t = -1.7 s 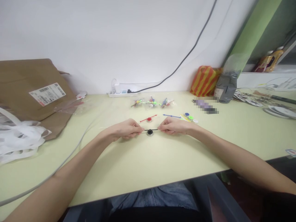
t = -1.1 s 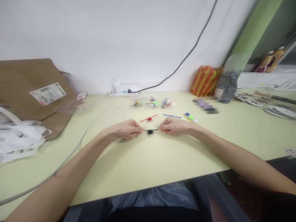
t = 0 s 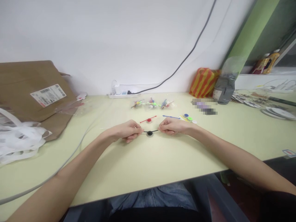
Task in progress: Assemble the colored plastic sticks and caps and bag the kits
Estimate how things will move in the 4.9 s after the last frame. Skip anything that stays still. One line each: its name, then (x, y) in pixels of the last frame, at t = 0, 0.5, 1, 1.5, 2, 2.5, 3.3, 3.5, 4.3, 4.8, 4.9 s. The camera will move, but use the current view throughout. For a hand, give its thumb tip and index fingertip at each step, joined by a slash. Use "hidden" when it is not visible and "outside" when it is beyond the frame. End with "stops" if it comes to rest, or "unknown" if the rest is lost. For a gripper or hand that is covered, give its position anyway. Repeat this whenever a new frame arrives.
black plastic arrow stick: (150, 131) (151, 121) stops
black round cap: (150, 134) (151, 122) stops
blue plastic arrow stick: (172, 117) (172, 117) (172, 117) (172, 117) (172, 117) (172, 117) (171, 116) (172, 119) (154, 126) (152, 129) (153, 130)
blue round cap: (186, 115) (186, 115) (186, 115) (186, 115) (186, 115) (175, 124) (156, 137) (152, 134) stops
left hand: (146, 132)/(135, 137) (145, 122)/(140, 130) (145, 125)/(141, 131) (146, 123)/(143, 127) (139, 117)/(138, 121) (138, 118)/(137, 121) (156, 138)/(158, 137) (153, 136)/(154, 135) (155, 130)/(146, 138) (150, 129)/(141, 137) (150, 130)/(141, 138)
right hand: (158, 131)/(169, 132) (159, 117)/(166, 123) (159, 121)/(158, 124) (173, 110)/(170, 111) (186, 112)/(184, 111) (186, 114)/(186, 113) (175, 115)/(174, 116) (172, 116)/(173, 117) (153, 126)/(155, 129) (158, 132)/(166, 133) (160, 132)/(167, 134)

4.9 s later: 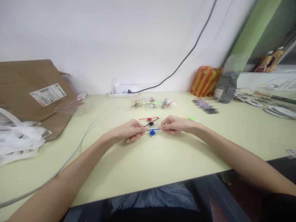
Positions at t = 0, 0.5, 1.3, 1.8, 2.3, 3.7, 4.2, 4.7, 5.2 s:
green round cap: (191, 119) (191, 119) (191, 119) (191, 119) (191, 119) hidden (192, 117) (173, 114) (154, 136)
left hand: (150, 129)/(140, 138) (150, 131)/(138, 139) (146, 133)/(138, 138) (146, 134)/(137, 139) (146, 134)/(138, 140) (146, 126)/(140, 135) (140, 120)/(132, 127) stops
right hand: (160, 131)/(168, 133) (159, 132)/(166, 135) (162, 131)/(169, 133) (163, 132)/(167, 134) (163, 133)/(167, 134) (168, 116)/(172, 120) (191, 119)/(192, 117) (174, 115)/(174, 114) (155, 132)/(159, 130)

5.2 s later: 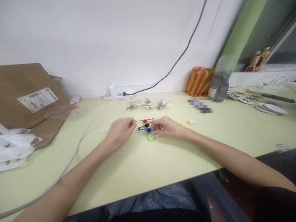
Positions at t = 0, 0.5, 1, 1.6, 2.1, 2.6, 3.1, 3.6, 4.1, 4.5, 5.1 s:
green plastic arrow stick: (173, 121) (173, 121) (174, 122) (172, 120) (159, 116) (154, 121) (149, 125) (151, 132) (151, 135) stops
left hand: (135, 121)/(129, 130) (136, 122)/(130, 130) (137, 123)/(132, 132) (138, 123)/(133, 132) (149, 128)/(149, 124) (151, 134)/(147, 138) (145, 125)/(137, 134) (146, 132)/(136, 141) (145, 135)/(137, 144) (144, 136)/(137, 145) (145, 136)/(140, 145)
right hand: (151, 134)/(154, 132) (175, 117)/(174, 119) (174, 123)/(173, 124) (175, 122)/(175, 122) (163, 114)/(163, 116) (150, 129)/(151, 131) (154, 123)/(161, 129) (160, 133)/(168, 136) (161, 135)/(169, 136) (161, 135)/(169, 136) (159, 136)/(166, 138)

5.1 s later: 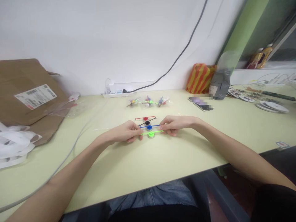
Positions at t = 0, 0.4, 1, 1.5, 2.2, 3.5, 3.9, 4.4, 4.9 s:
green round cap: (151, 134) (151, 134) (151, 134) (151, 134) (151, 134) (150, 135) (152, 132) (158, 110) (157, 116)
green plastic arrow stick: (152, 133) (151, 133) (150, 131) (151, 132) (151, 133) (150, 134) (151, 131) (158, 108) (158, 115)
left hand: (146, 134)/(140, 142) (147, 133)/(141, 142) (147, 132)/(141, 141) (148, 133)/(139, 141) (148, 134)/(137, 141) (146, 134)/(137, 141) (147, 130)/(136, 138) (140, 121)/(137, 128) (139, 122)/(136, 128)
right hand: (159, 133)/(167, 136) (158, 133)/(165, 138) (158, 135)/(166, 136) (158, 135)/(165, 138) (158, 135)/(166, 137) (159, 134)/(167, 135) (158, 131)/(170, 133) (163, 107)/(169, 113) (163, 113)/(168, 120)

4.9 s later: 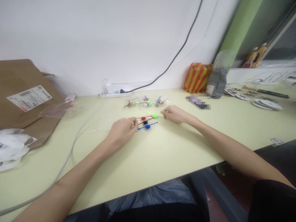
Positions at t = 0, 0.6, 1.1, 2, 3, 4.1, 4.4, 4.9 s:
yellow round cap: (179, 123) (180, 124) (148, 134) stops
yellow plastic arrow stick: hidden hidden (185, 119) (182, 114) (156, 131) (148, 128) (148, 131) (148, 132)
left hand: (137, 122)/(134, 129) (138, 122)/(134, 129) (140, 123)/(136, 130) (145, 131)/(145, 133) (147, 126)/(138, 134) (142, 131)/(135, 141) (142, 132)/(133, 141) (141, 134)/(133, 142)
right hand: (161, 113)/(166, 120) (177, 126)/(181, 122) (150, 136)/(150, 134) (182, 115)/(181, 114) (155, 125)/(155, 129) (154, 126)/(165, 128) (156, 129)/(165, 131) (158, 131)/(164, 134)

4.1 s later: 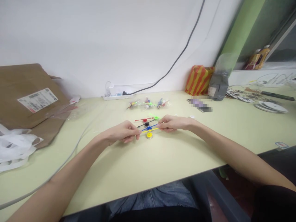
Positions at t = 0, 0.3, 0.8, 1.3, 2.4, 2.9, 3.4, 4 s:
yellow round cap: (149, 135) (149, 135) (149, 135) (149, 135) (149, 135) (149, 136) (150, 123) (160, 114)
yellow plastic arrow stick: (150, 130) (149, 133) (149, 134) (149, 133) (149, 135) (149, 134) (149, 121) (160, 112)
left hand: (144, 132)/(137, 142) (143, 134)/(135, 143) (142, 136)/(135, 143) (142, 135)/(134, 142) (144, 137)/(134, 142) (143, 137)/(134, 143) (143, 124)/(130, 132) (139, 116)/(135, 126)
right hand: (156, 128)/(166, 129) (157, 131)/(166, 133) (159, 132)/(165, 136) (162, 133)/(163, 136) (160, 134)/(164, 136) (160, 134)/(164, 136) (160, 117)/(169, 121) (166, 112)/(169, 117)

